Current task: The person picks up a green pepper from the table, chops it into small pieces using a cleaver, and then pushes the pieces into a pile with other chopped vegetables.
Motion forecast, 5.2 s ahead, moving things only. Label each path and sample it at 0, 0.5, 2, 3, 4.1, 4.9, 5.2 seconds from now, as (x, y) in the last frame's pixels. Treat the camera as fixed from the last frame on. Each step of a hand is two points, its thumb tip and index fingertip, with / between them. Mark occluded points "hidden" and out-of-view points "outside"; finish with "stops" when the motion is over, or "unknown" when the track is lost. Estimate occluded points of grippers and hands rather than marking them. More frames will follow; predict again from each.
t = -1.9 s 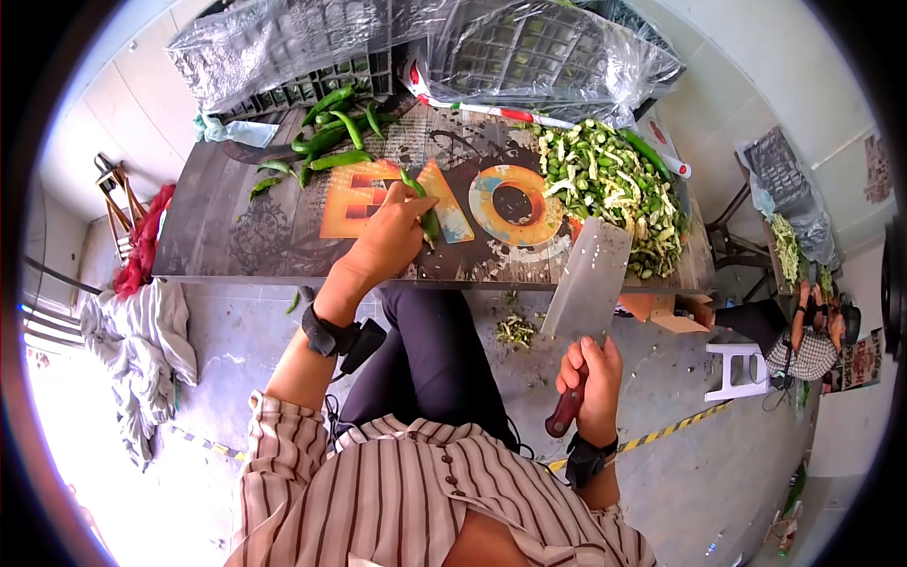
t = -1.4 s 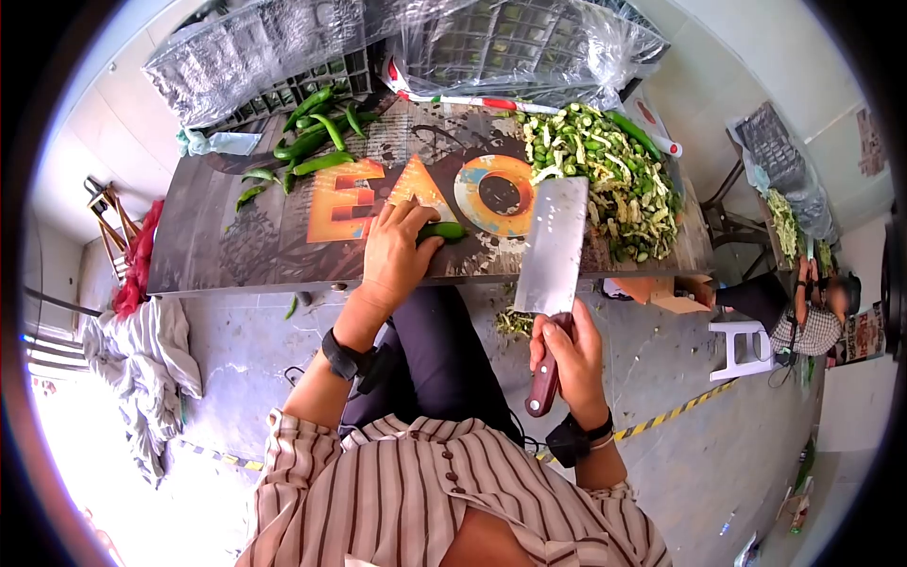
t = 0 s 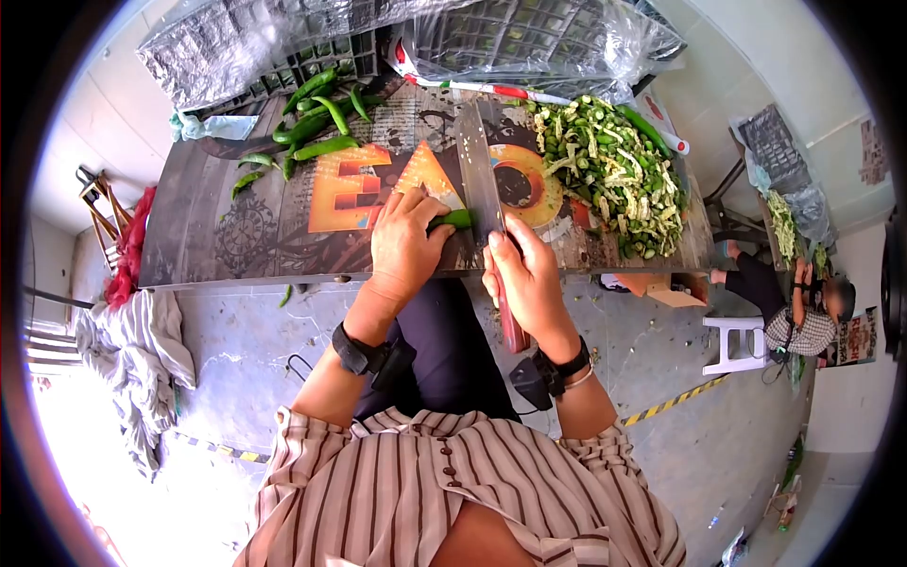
cleaver with red-brown handle: (483, 203) (479, 196) (477, 188) (507, 189) (561, 227) (520, 233) (515, 235)
green pepper: (442, 220) (442, 220) (443, 219) (377, 195) (457, 223) (446, 212) (447, 212)
left hand: (449, 228)/(443, 214) (447, 230)/(443, 216) (449, 229)/(446, 218) (387, 201)/(376, 184) (455, 231)/(463, 205) (437, 220)/(439, 206) (437, 219)/(438, 206)
right hand: (491, 235)/(482, 211) (487, 228)/(478, 208) (482, 218)/(475, 219) (528, 214)/(515, 217) (573, 256)/(564, 259) (538, 272)/(527, 267) (535, 273)/(522, 269)

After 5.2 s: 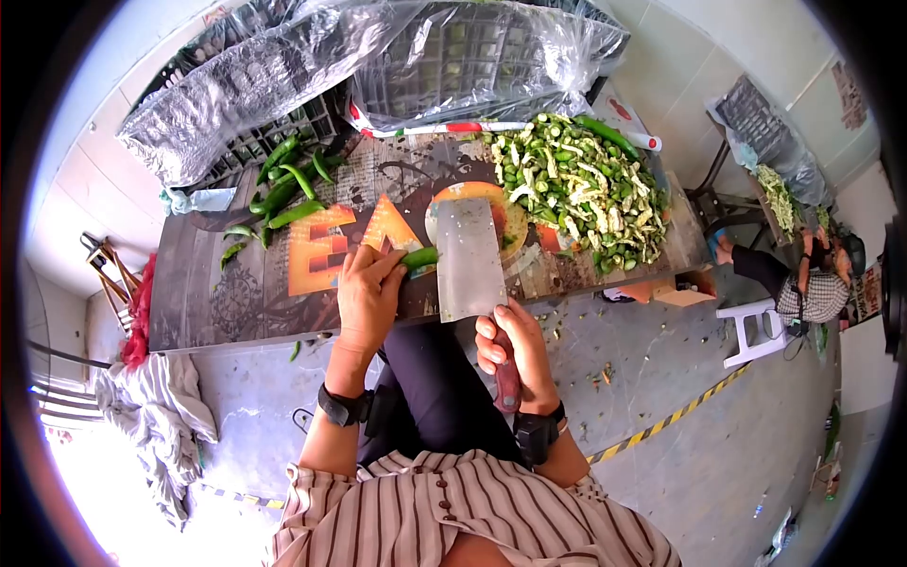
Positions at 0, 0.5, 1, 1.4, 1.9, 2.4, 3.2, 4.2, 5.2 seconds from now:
cleaver with red-brown handle: (473, 275) (470, 273) (476, 268) (474, 272) (474, 271) (467, 280) (457, 287) (454, 293) (449, 295)
left hand: (401, 269)/(401, 257) (402, 269)/(404, 256) (400, 268)/(401, 255) (400, 267)/(400, 254) (402, 269)/(403, 254) (402, 269)/(404, 255) (386, 280)/(382, 263) (375, 283)/(375, 273) (376, 283)/(374, 274)
right hand: (498, 309)/(485, 307) (501, 299)/(492, 305) (506, 298)/(494, 297) (497, 302)/(488, 301) (498, 299)/(490, 302) (486, 311)/(480, 317) (480, 317)/(478, 325) (481, 323)/(472, 329) (475, 327)/(467, 333)

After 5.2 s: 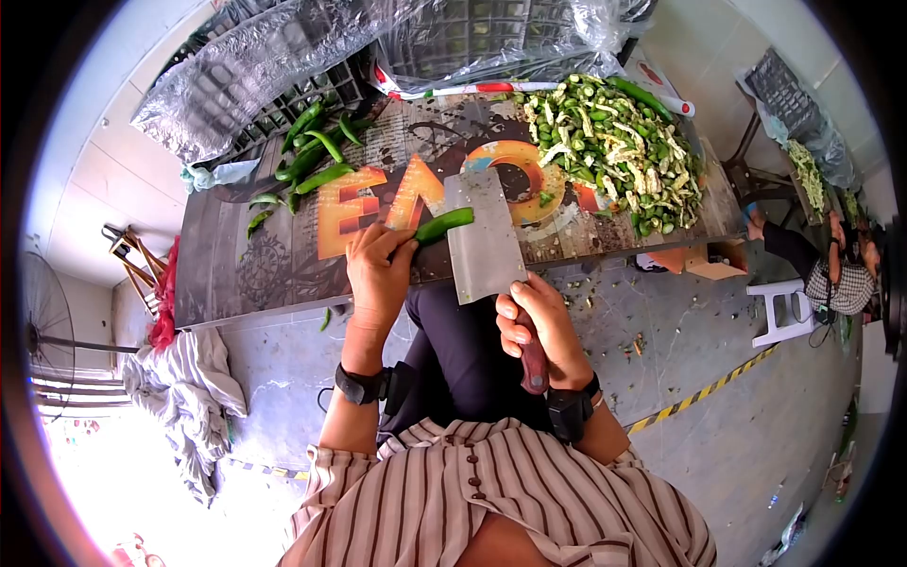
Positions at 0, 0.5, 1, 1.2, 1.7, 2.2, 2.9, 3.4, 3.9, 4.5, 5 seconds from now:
cleaver with red-brown handle: (486, 252) (466, 262) (463, 264) (460, 264) (458, 264) (464, 264) (458, 269) (447, 275) (540, 248) (537, 255) (532, 253)
left hand: (409, 243)/(408, 234) (411, 243)/(410, 235) (411, 245)/(410, 237) (411, 245)/(410, 237) (410, 244)/(409, 234) (395, 252)/(394, 239) (397, 256)/(394, 252) (396, 255)/(393, 252) (425, 264)/(430, 252) (428, 230)/(442, 208) (437, 249)/(446, 226)
right hand: (514, 286)/(506, 292) (495, 292)/(488, 296) (491, 293)/(483, 300) (489, 295)/(481, 300) (485, 298)/(481, 306) (491, 294)/(489, 303) (487, 298)/(481, 306) (478, 306)/(477, 316) (562, 284)/(552, 285) (559, 290)/(550, 293) (554, 288)/(545, 289)

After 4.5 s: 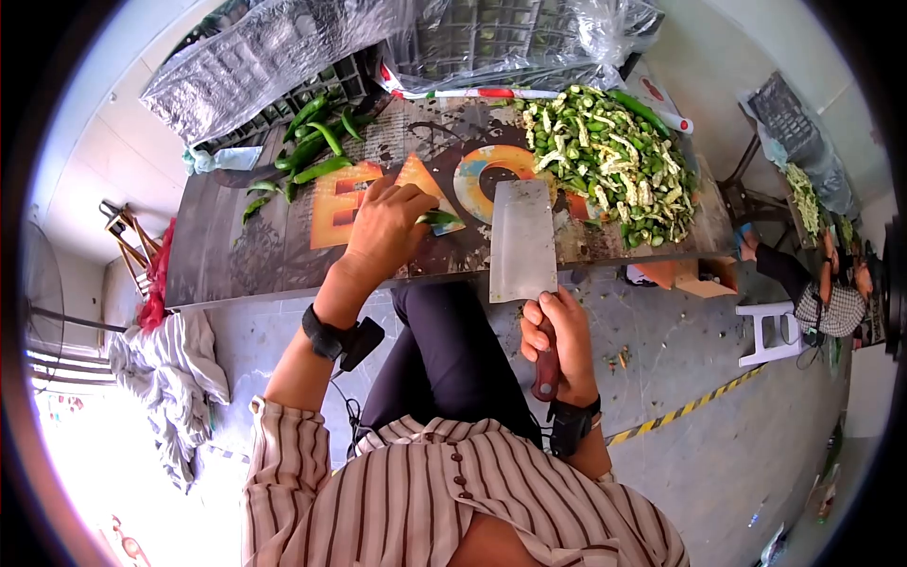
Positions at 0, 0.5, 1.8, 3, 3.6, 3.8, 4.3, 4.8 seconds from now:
cleaver with red-brown handle: (524, 258) (520, 256) (561, 167) (439, 214) (442, 209) (442, 212) (433, 208) (448, 182)
green pepper: (429, 217) (441, 235) stops
left hand: (419, 227)/(435, 206) (427, 246)/(438, 224) (429, 246)/(431, 234) stops
right hand: (544, 293)/(535, 295) (539, 292)/(530, 291) (554, 240)/(554, 241) (485, 241)/(500, 234) (487, 238)/(505, 233) (491, 238)/(507, 233) (481, 238)/(495, 233) (487, 225)/(506, 225)

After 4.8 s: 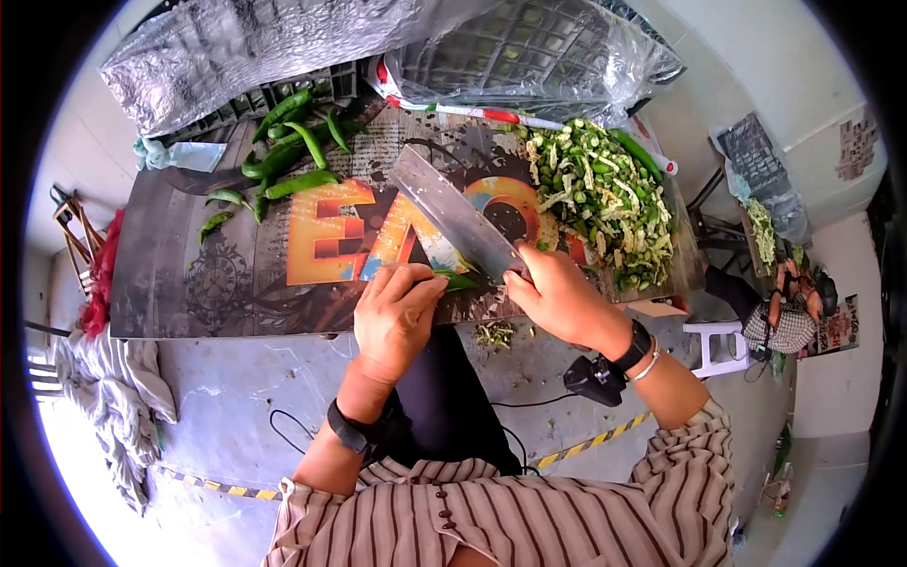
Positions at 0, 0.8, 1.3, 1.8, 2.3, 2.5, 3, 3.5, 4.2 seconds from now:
cleaver with red-brown handle: (463, 223) (443, 251) (429, 240) (438, 238) (475, 223) (455, 243) (449, 246) (445, 244) (427, 232)
left hand: (434, 292)/(441, 279) (434, 291)/(439, 278) (430, 293)/(437, 273) (421, 295)/(419, 275) stops
right hand: (506, 277)/(525, 277) (503, 291)/(517, 286) (481, 279)/(493, 276) (484, 279)/(495, 274) (514, 275)/(531, 274) (507, 295)/(523, 293) (500, 293)/(513, 289) (496, 286)/(510, 278) (475, 276)/(490, 272)

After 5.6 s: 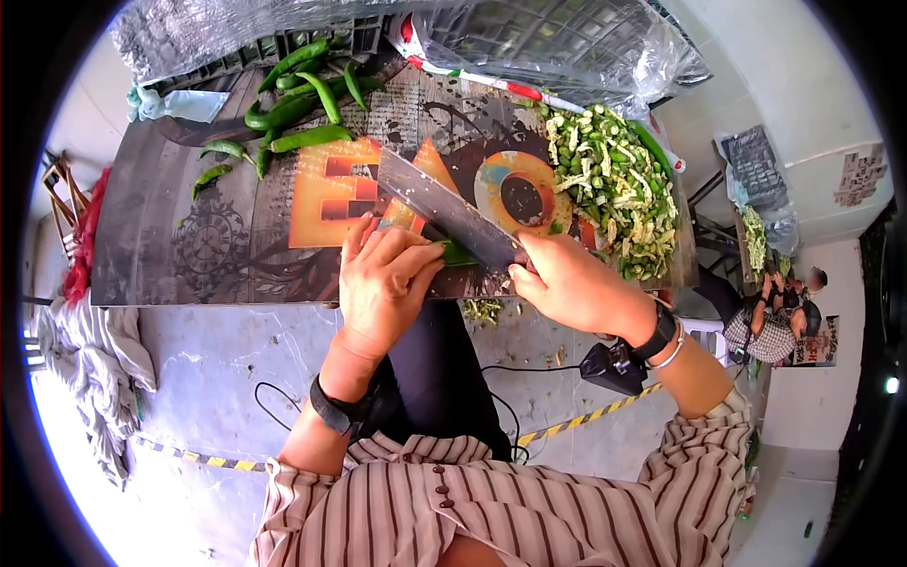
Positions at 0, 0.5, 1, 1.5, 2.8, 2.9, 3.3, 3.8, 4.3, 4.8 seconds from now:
cleaver with red-brown handle: (459, 218) (455, 215) (457, 201) (538, 186) (470, 208) (464, 214) (455, 218) (442, 197) (459, 211) (447, 214)
left hand: (434, 263)/(434, 250) (433, 263)/(436, 251) (434, 263)/(436, 251) (433, 262)/(435, 251) (414, 268)/(416, 256) stops
right hand: (513, 269)/(527, 266) (511, 267)/(526, 264) (500, 256)/(516, 256) (554, 253)/(564, 256) (520, 274)/(535, 271) (514, 280)/(529, 276) (508, 273)/(522, 269) (485, 250)/(508, 252) (509, 270)/(528, 270) (500, 265)/(521, 266)

